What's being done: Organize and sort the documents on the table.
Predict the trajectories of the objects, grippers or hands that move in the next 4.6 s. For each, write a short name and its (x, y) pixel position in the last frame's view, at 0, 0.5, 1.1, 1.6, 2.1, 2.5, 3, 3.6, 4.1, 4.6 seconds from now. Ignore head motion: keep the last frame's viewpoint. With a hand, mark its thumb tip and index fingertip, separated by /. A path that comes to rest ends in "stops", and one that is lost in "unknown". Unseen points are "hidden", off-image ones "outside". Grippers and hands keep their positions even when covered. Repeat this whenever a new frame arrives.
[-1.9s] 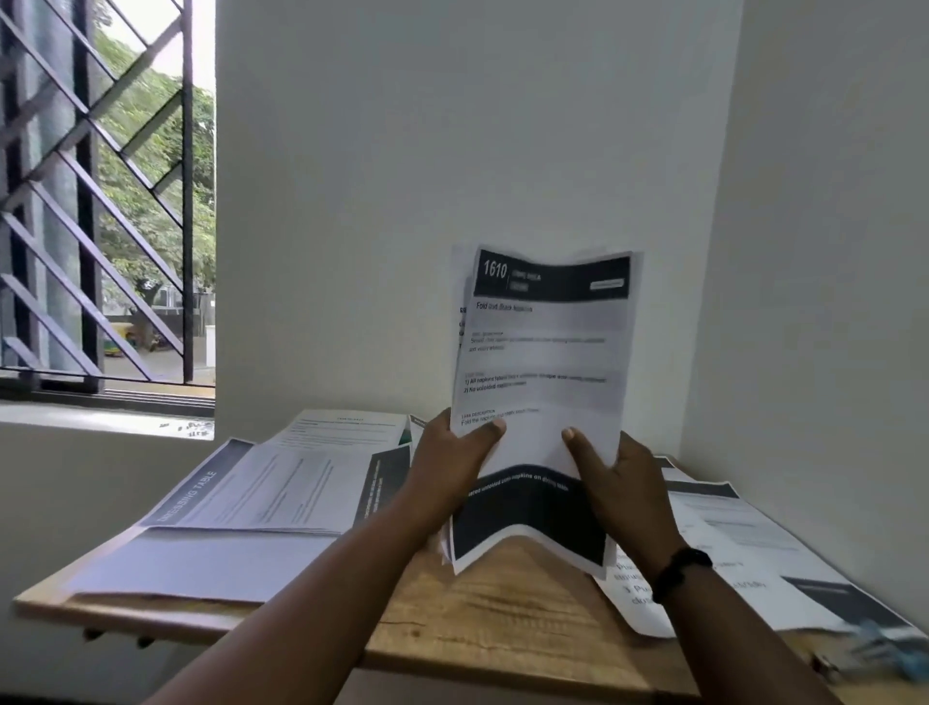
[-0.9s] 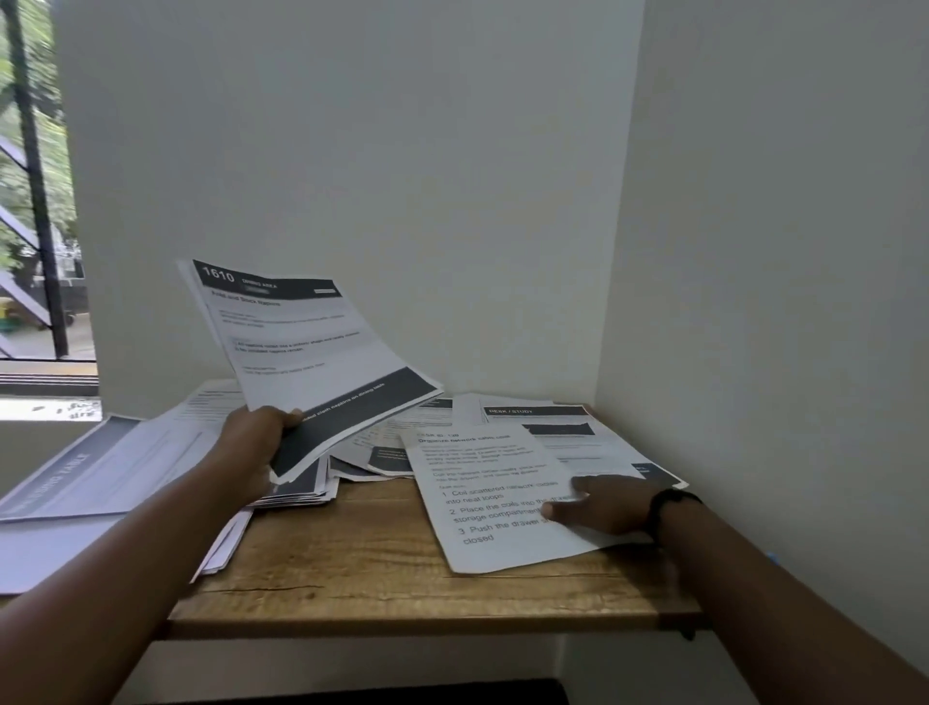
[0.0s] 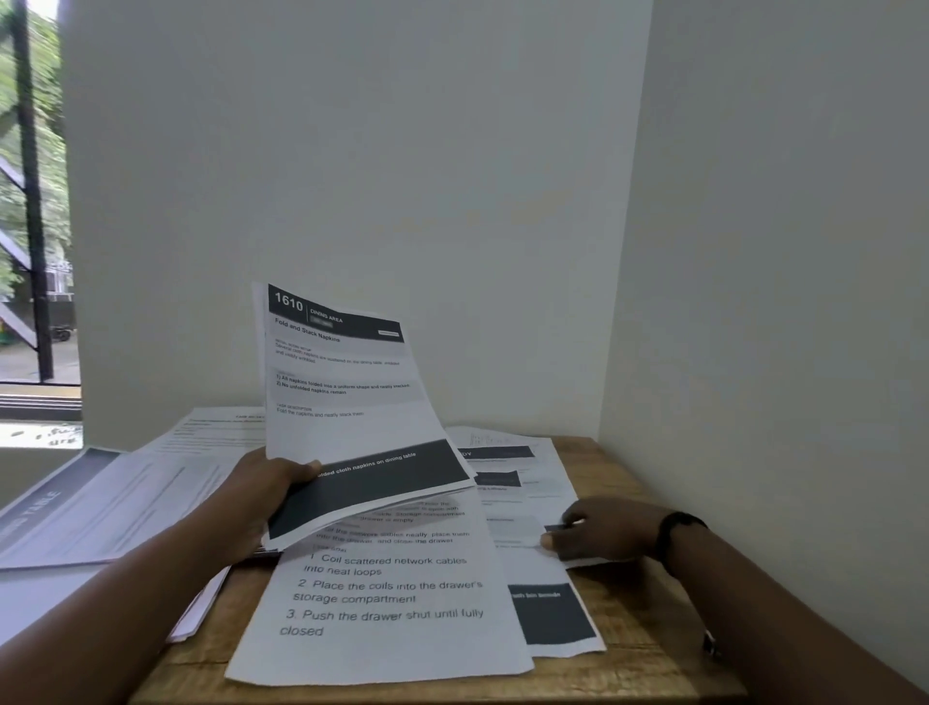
paper stack headed 1610 Dining Area: (353, 410) (496, 386) (639, 417) (683, 403) (714, 421) (688, 496) (607, 491) (603, 474) stops
white network cable task sheet: (385, 574) (422, 546) (422, 546) (422, 546) (422, 546) (422, 546) (422, 546) (422, 546) (422, 546) (345, 551)
white sheet with printed table: (491, 438) (505, 438) (528, 439) (528, 439) (530, 444) (526, 443) (515, 433) (517, 440) (509, 439) (509, 439)
Desk/Study screen protector sheet: (523, 472) (567, 524) (567, 524) (538, 504) (542, 516) (498, 485) (517, 490) (549, 515) (463, 451) (463, 451)
left hand: (322, 469)/(312, 461) (482, 444)/(478, 447) (618, 462)/(611, 464) (627, 510)/(554, 494) (579, 503)/(548, 487) (552, 475)/(538, 472) (523, 450)/(523, 456) (551, 473)/(542, 474) (474, 482)/(448, 488) (328, 465)/(314, 469)
right hand: (541, 533)/(566, 532) (601, 404)/(585, 421) (680, 464)/(677, 463) (724, 439)/(731, 436) (757, 459)/(768, 446) (744, 506)/(738, 508) (664, 484)/(672, 479) (613, 490)/(636, 511) (627, 455)/(652, 455) (440, 477)/(467, 476)

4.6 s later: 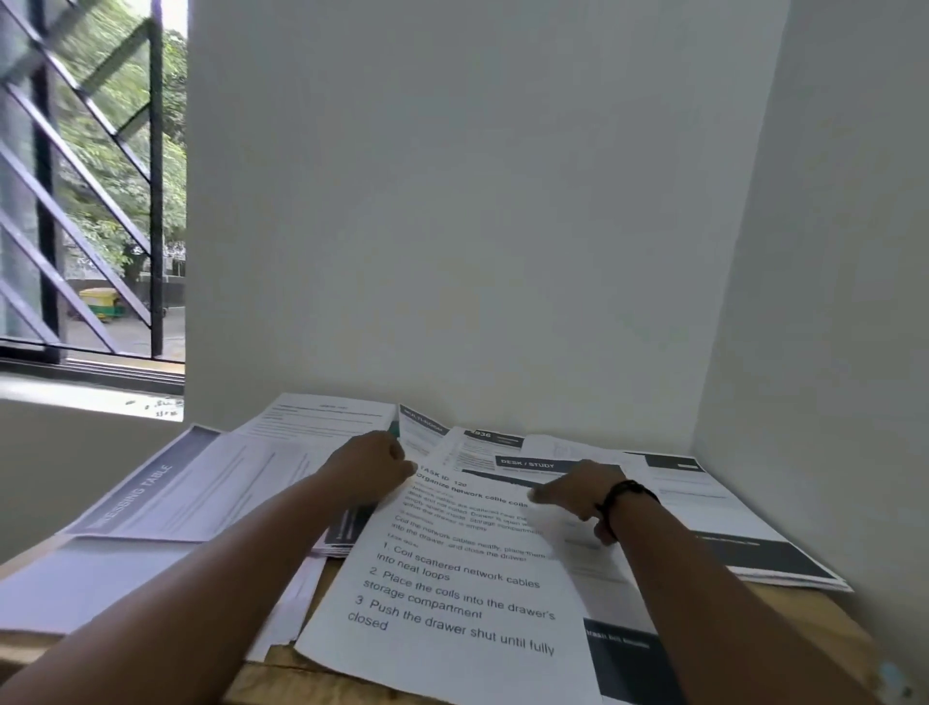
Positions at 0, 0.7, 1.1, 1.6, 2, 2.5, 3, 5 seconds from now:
white network cable task sheet: (457, 574) (464, 512) (358, 383) (297, 372) (274, 367) (317, 385) (321, 358) (181, 413)
Multi-Room laundry sheet: (420, 433) (420, 433) (420, 433) (420, 433) (423, 436) (526, 387) (554, 291) (297, 404)
left hand: (414, 466)/(399, 468) (437, 484)/(436, 475) (287, 388)/(278, 384) (249, 412)/(236, 406) (241, 411)/(235, 411) (267, 404)/(263, 390) (262, 391)/(259, 385) (273, 413)/(246, 418)
right hand: (530, 492)/(558, 493) (514, 511)/(552, 506) (497, 450)/(520, 468) (380, 475)/(409, 462) (402, 452)/(414, 450) (513, 349)/(523, 355) (578, 173)/(585, 194) (388, 496)/(415, 486)

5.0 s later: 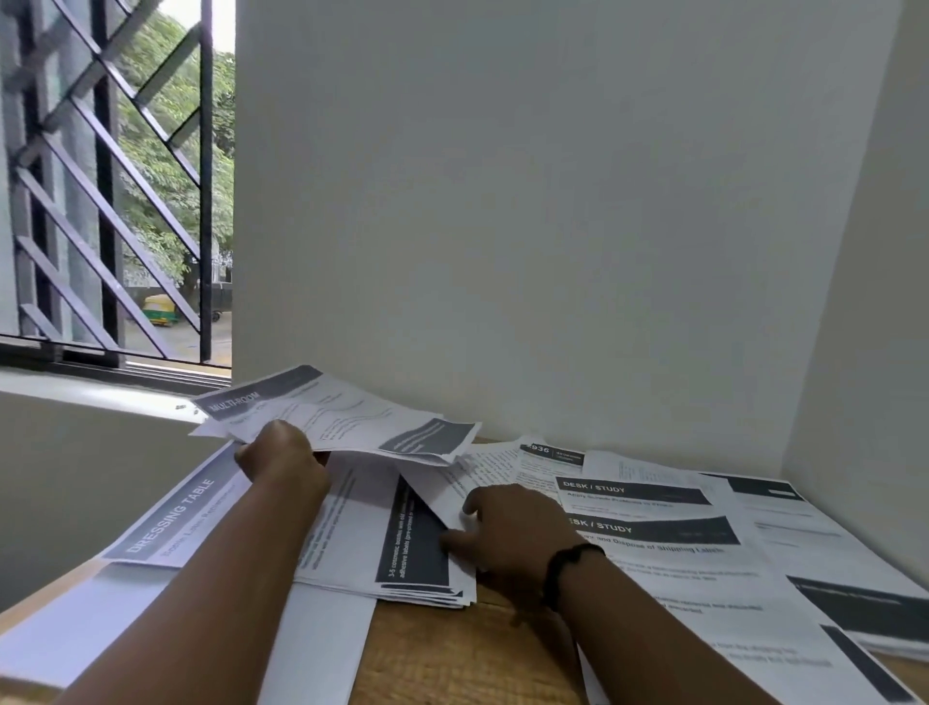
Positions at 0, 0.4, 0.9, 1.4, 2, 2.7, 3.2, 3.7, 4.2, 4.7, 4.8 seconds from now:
white network cable task sheet: (218, 432) (506, 352) (537, 657) hidden hidden hidden hidden hidden hidden hidden hidden
Multi-Room laundry sheet: (341, 414) (412, 387) (435, 541) (503, 610) hidden hidden hidden hidden hidden hidden hidden
white numbered cleaning instruction sheet: (472, 480) (530, 425) (547, 367) (411, 515) (433, 513) (380, 458) (414, 507) (413, 582) (331, 546) (537, 482) (600, 586)
sheet headed 2936 Bedroom: (541, 468) (541, 468) (541, 468) (541, 468) (541, 468) (541, 468) (561, 464) (422, 483) (438, 460) (418, 465) (487, 555)
left hand: (317, 426)/(289, 431) (357, 407)/(368, 413) (369, 470)/(355, 450) (362, 380)/(399, 419) (385, 471)/(377, 440) (344, 401)/(346, 377) (369, 452)/(373, 431) (387, 422)/(382, 443) (375, 426)/(388, 407) (444, 461)/(462, 454) (482, 516)/(493, 492)
right hand: (443, 526)/(471, 512) (575, 413)/(560, 411) (507, 427)/(483, 428) (470, 571)/(458, 564) (509, 494)/(509, 502) (521, 579)/(524, 512) (565, 439)/(575, 461) (434, 525)/(425, 526) (577, 396)/(568, 414) (704, 522)/(752, 520) (701, 526)/(752, 521)

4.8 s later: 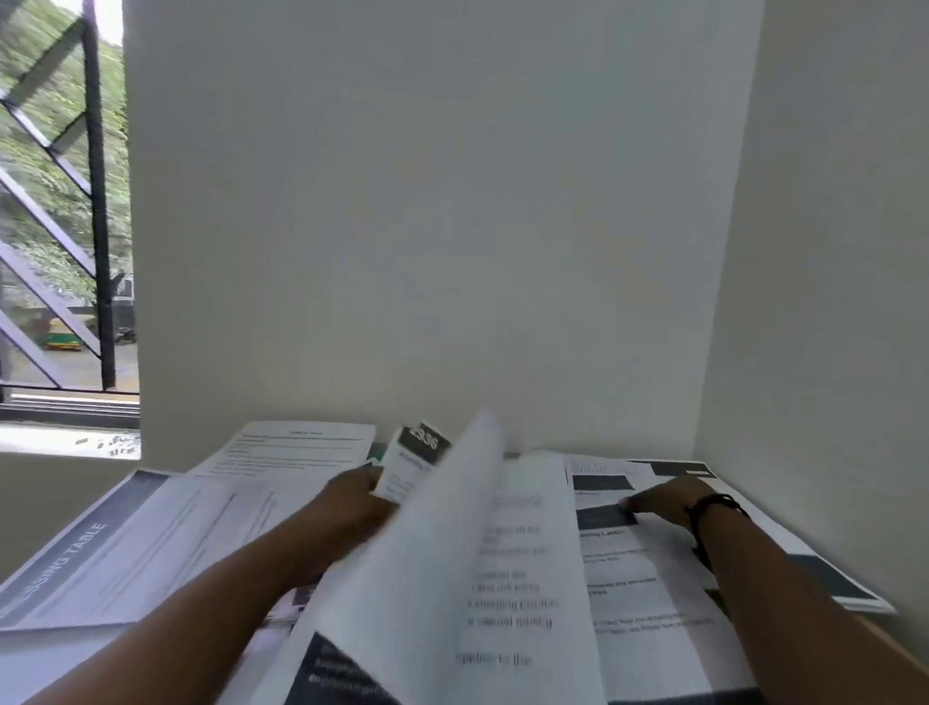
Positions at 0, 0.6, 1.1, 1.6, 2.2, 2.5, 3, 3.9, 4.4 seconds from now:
sheet headed 2936 Bedroom: (399, 567) (472, 606) (461, 604) (447, 567) hidden hidden hidden hidden hidden
white sheet with printed table: (610, 467) (607, 472) (661, 358) (585, 509) (454, 567) (451, 568) (448, 572) (447, 576) hidden
Desk/Study screen protector sheet: (602, 491) (602, 491) (602, 491) (602, 491) (602, 491) (602, 491) (580, 506) (597, 497) (453, 567)
Desk/Study shipping labels sheet: (646, 596) (646, 596) (646, 596) (646, 596) (646, 596) (646, 596) (646, 596) (646, 596) (608, 601)
left hand: (404, 526)/(418, 501) (417, 556)/(428, 477) (414, 553)/(427, 494) (396, 477)/(405, 480) (389, 494)/(354, 427) (375, 489)/(391, 467) (375, 493)/(392, 478) (378, 447)/(396, 481) (376, 500)/(385, 479)
right hand: (620, 511)/(666, 501) (648, 529)/(666, 527) (737, 369)/(730, 363) (588, 475)/(590, 488) (580, 505)/(599, 518) (608, 536)/(634, 520) (631, 533)/(656, 531) (590, 453)/(601, 477) (556, 517)/(585, 515)

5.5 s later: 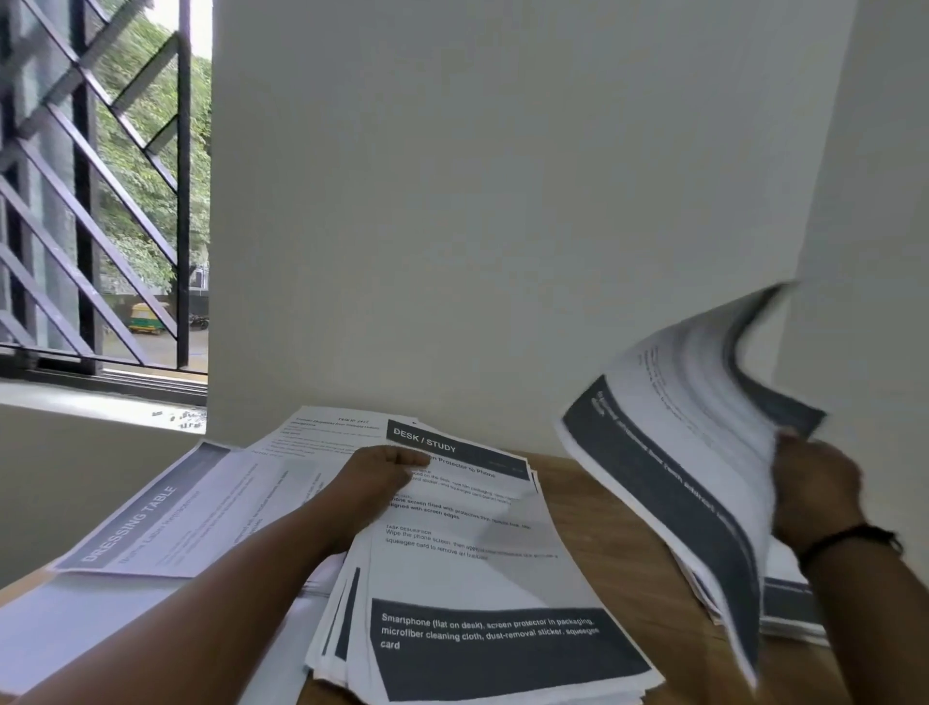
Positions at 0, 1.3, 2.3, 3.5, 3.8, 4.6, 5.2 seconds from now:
paper stack headed 1610 Dining Area: (777, 581) (777, 581) (777, 581) (777, 581) (777, 581) (794, 556) (758, 487)
Desk/Study shipping labels sheet: (697, 443) (668, 455) (601, 476) (571, 530) (568, 521) stops
left hand: (405, 477)/(429, 464) (534, 340)/(519, 328) (544, 537)/(551, 538) (520, 531)/(509, 468) (634, 531)/(601, 489) (769, 594)/(701, 534) (676, 455)/(666, 455)
right hand: (742, 424)/(743, 462) (693, 388)/(703, 364) (647, 553)/(650, 540) (633, 556)/(646, 552) (804, 548)/(810, 541) (881, 578)/(869, 568) (905, 563)/(888, 553)

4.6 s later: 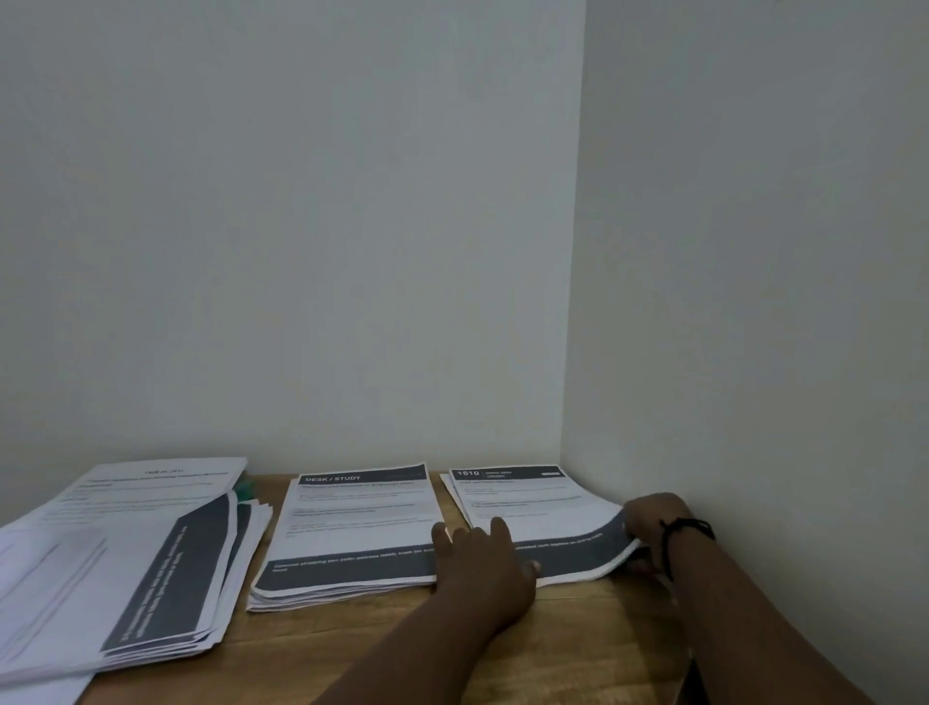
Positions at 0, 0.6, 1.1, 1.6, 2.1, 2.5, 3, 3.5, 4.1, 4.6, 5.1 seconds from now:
paper stack headed 1610 Dining Area: (540, 519) (484, 470) (532, 442) (526, 455) (525, 453) (532, 455) (543, 527) (530, 507) (526, 508) stops
Desk/Study shipping labels sheet: (356, 531) (356, 531) (356, 531) (356, 531) (356, 531) (356, 531) (356, 531) (356, 531) (356, 531) (356, 531) (327, 531)
left hand: (535, 555)/(493, 517) (456, 454)/(456, 455) (489, 438)/(484, 419) (484, 433)/(485, 429) (486, 508)/(481, 487) (490, 511)/(460, 464) (536, 546)/(506, 514) (508, 548)/(487, 523) (511, 553)/(482, 536) (470, 501)/(438, 487) (342, 570)/(317, 559)
right hand: (613, 522)/(611, 516) (607, 507)/(601, 502) (616, 413)/(609, 421) (614, 430)/(605, 428) (588, 513)/(584, 499) (610, 501)/(609, 494) (615, 538)/(624, 540) (608, 515)/(610, 516) (604, 518)/(606, 517) (552, 500)/(552, 495) (421, 543)/(427, 539)

